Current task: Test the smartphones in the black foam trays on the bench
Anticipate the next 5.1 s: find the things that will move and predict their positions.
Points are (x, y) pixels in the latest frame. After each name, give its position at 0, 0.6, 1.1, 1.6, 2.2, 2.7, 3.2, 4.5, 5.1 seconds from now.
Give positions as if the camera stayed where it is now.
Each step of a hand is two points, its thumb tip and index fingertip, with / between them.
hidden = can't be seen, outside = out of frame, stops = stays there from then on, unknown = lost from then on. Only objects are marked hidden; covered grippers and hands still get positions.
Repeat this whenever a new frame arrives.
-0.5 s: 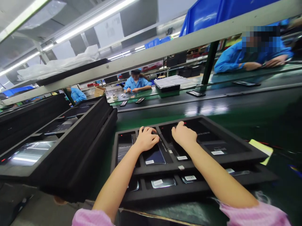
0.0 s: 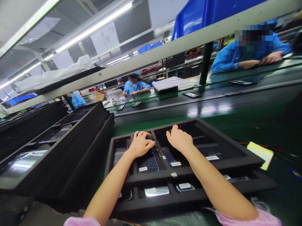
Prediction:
black foam tray of four smartphones: (170, 151) (170, 151) (170, 151) (170, 151) (170, 151) (170, 151) (170, 151) (174, 175) (157, 170)
left hand: (153, 143)/(152, 148) (154, 143)/(152, 145) (156, 144)/(152, 144) (154, 143)/(152, 143) (152, 141)/(151, 142) stops
right hand: (168, 132)/(173, 132) (168, 128)/(173, 130) (169, 128)/(173, 129) (174, 131)/(172, 129) (168, 127)/(173, 128) (169, 126)/(173, 128) (169, 127)/(171, 129) (270, 202)/(254, 175) (209, 199)/(180, 172)

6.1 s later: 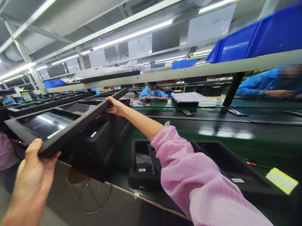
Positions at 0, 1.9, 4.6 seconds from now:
black foam tray of four smartphones: (71, 116) (116, 103) (116, 103)
left hand: (45, 136)/(47, 139) (139, 160)/(138, 163) unknown
right hand: (106, 98)/(107, 102) (196, 126)/(194, 125) (211, 147)/(229, 147)

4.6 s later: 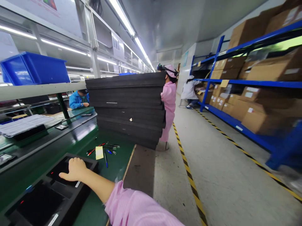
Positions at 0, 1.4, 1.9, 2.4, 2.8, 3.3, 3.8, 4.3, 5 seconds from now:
right hand: (56, 178)/(71, 162) (56, 179)/(70, 162) (57, 179)/(71, 162) (60, 174)/(69, 166) (62, 175)/(69, 168) (63, 171)/(67, 167) (31, 208)/(41, 194) (33, 205)/(43, 192) (31, 208)/(39, 199)

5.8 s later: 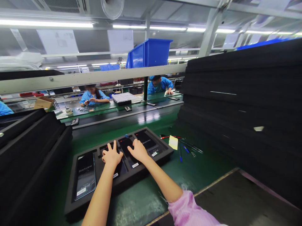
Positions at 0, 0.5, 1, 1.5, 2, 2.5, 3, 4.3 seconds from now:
black foam tray of four smartphones: (122, 161) (122, 161) (122, 161) (122, 161) (122, 161) (122, 161) (122, 161) (120, 172)
left hand: (121, 151)/(114, 141) (121, 151)/(114, 142) (121, 151)/(114, 143) (121, 152)/(115, 143) (121, 152)/(114, 143) (121, 152)/(115, 143) (120, 152)/(113, 143) outside
right hand: (129, 147)/(132, 146) (129, 147)/(132, 146) (129, 147)/(132, 146) (129, 148)/(132, 146) (129, 148)/(132, 146) (129, 148)/(132, 146) (128, 148)/(132, 144) (166, 132)/(164, 134)

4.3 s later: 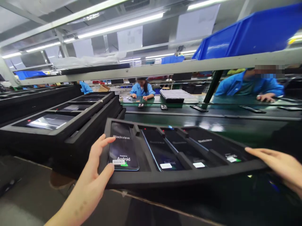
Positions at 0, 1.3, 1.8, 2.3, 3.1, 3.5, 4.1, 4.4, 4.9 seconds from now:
black foam tray of four smartphones: (177, 151) (50, 114) (62, 105) (133, 88) stops
right hand: (243, 144)/(235, 146) (101, 94)/(111, 92) (101, 90)/(106, 91) (175, 136)/(176, 131) (190, 149)/(203, 144) (191, 148)/(203, 142) (192, 149)/(201, 145) stops

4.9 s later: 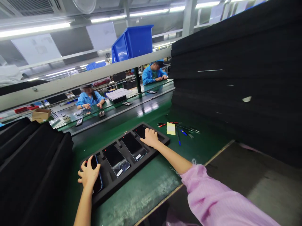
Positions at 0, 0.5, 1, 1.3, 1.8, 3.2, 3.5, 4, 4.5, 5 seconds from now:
left hand: (96, 162)/(91, 158) (96, 163)/(92, 157) (96, 161)/(91, 158) (95, 161)/(92, 158) (95, 161)/(91, 158) (111, 158)/(120, 150) stops
right hand: (141, 140)/(147, 132) (141, 140)/(146, 132) (142, 139)/(147, 132) (142, 139)/(146, 133) (142, 140)/(147, 134) (127, 152)/(132, 136) (127, 151)/(132, 136) (128, 151)/(132, 138) (128, 151)/(132, 139) (128, 151)/(132, 141)

